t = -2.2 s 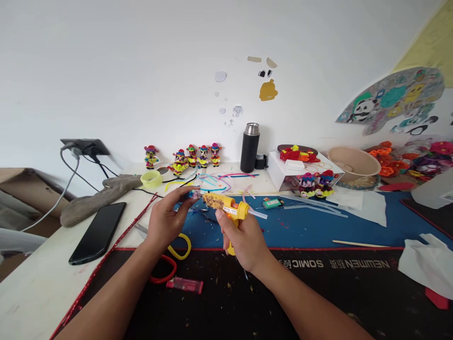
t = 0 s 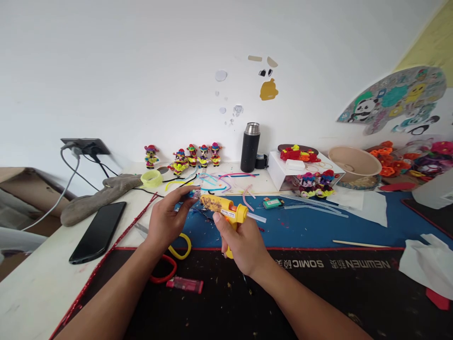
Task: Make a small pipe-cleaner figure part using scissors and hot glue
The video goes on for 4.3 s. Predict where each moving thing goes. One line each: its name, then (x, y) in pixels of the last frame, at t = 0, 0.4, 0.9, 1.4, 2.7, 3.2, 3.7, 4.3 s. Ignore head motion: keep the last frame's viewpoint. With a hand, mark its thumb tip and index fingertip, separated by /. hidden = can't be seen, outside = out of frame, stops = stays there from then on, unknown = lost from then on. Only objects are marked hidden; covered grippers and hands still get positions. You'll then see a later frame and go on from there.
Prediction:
right hand: (212, 212)/(219, 237) (212, 211)/(220, 236) (214, 210)/(213, 229) (215, 210)/(216, 232) (216, 209)/(219, 233) stops

